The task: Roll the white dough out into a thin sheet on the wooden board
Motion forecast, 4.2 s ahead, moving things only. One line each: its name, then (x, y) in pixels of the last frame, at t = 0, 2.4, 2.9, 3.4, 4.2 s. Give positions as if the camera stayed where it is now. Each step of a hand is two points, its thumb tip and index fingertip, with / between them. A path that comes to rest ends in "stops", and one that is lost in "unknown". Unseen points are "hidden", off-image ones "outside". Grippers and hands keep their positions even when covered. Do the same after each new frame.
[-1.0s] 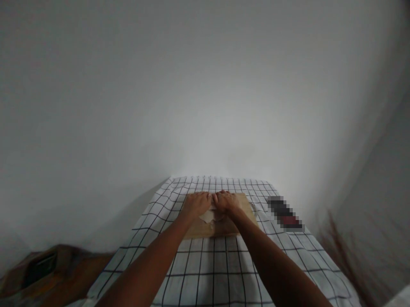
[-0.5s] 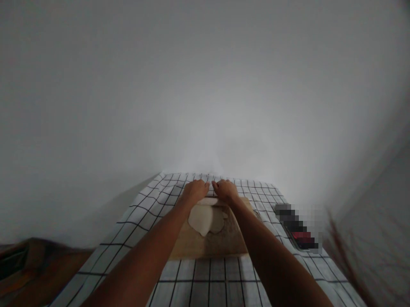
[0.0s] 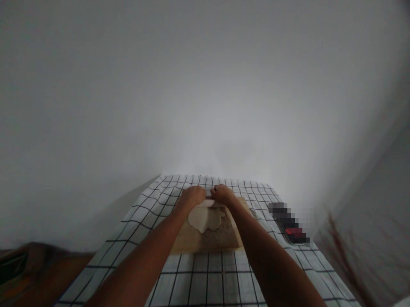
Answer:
wooden rolling pin: (209, 203) hidden hidden (202, 225) (214, 201)
white dough: (206, 217) (217, 225) (217, 227) (209, 226) (209, 226)
left hand: (204, 191)/(202, 195) (204, 211)/(208, 203) (205, 210)/(207, 202) (191, 204)/(196, 194) (205, 198)/(203, 194)

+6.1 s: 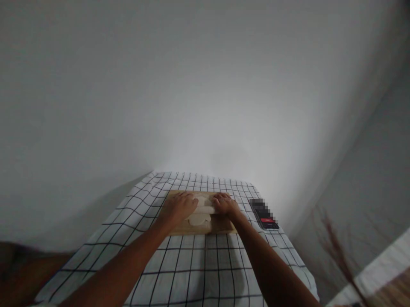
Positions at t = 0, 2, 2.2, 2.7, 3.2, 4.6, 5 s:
wooden rolling pin: (204, 210) (204, 211) (204, 211) (207, 208) (204, 203) (202, 224) (204, 213)
left hand: (195, 200)/(194, 200) (195, 201)/(195, 197) (195, 203)/(196, 198) (198, 199)/(197, 196) (198, 187)/(194, 192) (197, 225)/(199, 211) (192, 196)/(195, 189)
right hand: (215, 204)/(212, 200) (217, 201)/(215, 201) (217, 203)/(216, 205) (217, 195)/(218, 198) (217, 188)/(218, 192) (211, 223)/(216, 213) (212, 216)/(220, 214)

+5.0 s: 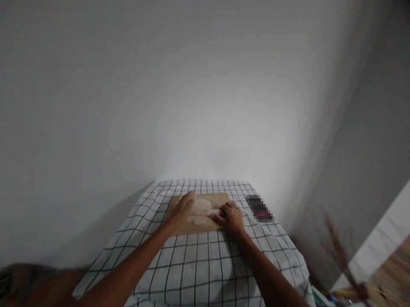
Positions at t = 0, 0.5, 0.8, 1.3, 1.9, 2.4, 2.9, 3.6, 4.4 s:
wooden rolling pin: (205, 212) (239, 188) stops
left hand: (193, 199)/(195, 192) (209, 210)/(208, 206) (210, 206)/(209, 207) (210, 203)/(209, 205) (208, 201)/(209, 203) (208, 203)/(209, 205) (209, 201)/(210, 201) (207, 199)/(209, 200) (205, 197)/(206, 198)
right hand: (212, 214)/(220, 212) (236, 198)/(234, 203) stops

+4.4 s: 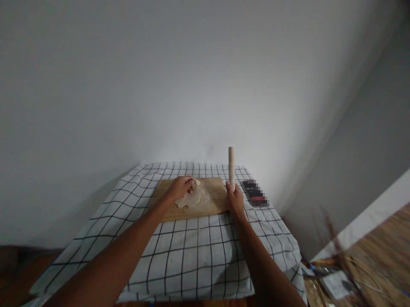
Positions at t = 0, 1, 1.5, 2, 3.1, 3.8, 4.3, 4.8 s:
wooden rolling pin: (232, 174) (200, 172) (199, 174) (200, 173) (200, 174) (200, 174) (225, 173) (223, 168)
left hand: (194, 182)/(197, 184) (197, 186)/(197, 189) (196, 182)/(197, 184) (192, 178)/(193, 179) (187, 178)/(189, 181) (177, 173)/(178, 173) (194, 179)/(195, 178) unknown
right hand: (228, 183)/(226, 189) (201, 188)/(199, 188) (200, 188)/(199, 188) (201, 188)/(200, 190) (201, 188)/(201, 191) (201, 187)/(201, 190) (220, 177)/(209, 184) (216, 179)/(215, 180)

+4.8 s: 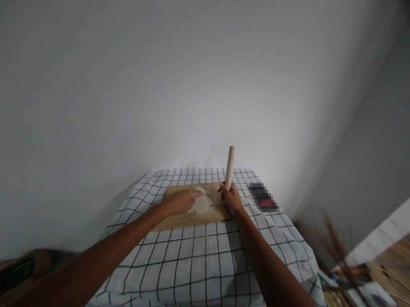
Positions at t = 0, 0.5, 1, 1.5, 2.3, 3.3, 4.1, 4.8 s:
wooden rolling pin: (229, 172) (203, 186) (205, 188) (202, 193) (227, 178) (222, 180) (203, 196) (201, 203)
right hand: (222, 184)/(222, 185) (206, 186)/(213, 193) (212, 181)/(214, 183) (208, 193)/(209, 191) (230, 189)/(227, 195) (227, 189)/(225, 198) (215, 188)/(213, 185) (211, 196)/(211, 189)

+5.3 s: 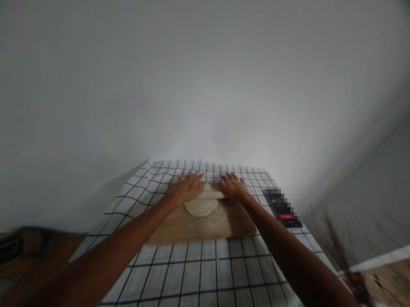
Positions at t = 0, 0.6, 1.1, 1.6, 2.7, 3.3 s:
wooden rolling pin: (211, 195) (211, 225) (213, 209) (213, 192) (214, 209) (213, 203)
left hand: (202, 183)/(202, 175) (201, 216)/(204, 200) (202, 206)/(203, 192) (205, 178)/(204, 176) (205, 215)/(208, 201) (206, 196)/(207, 185)
right hand: (221, 182)/(220, 177) (228, 209)/(223, 205) (228, 201)/(225, 201) (225, 177)/(226, 180) (231, 204)/(228, 202) (227, 191)/(226, 192)

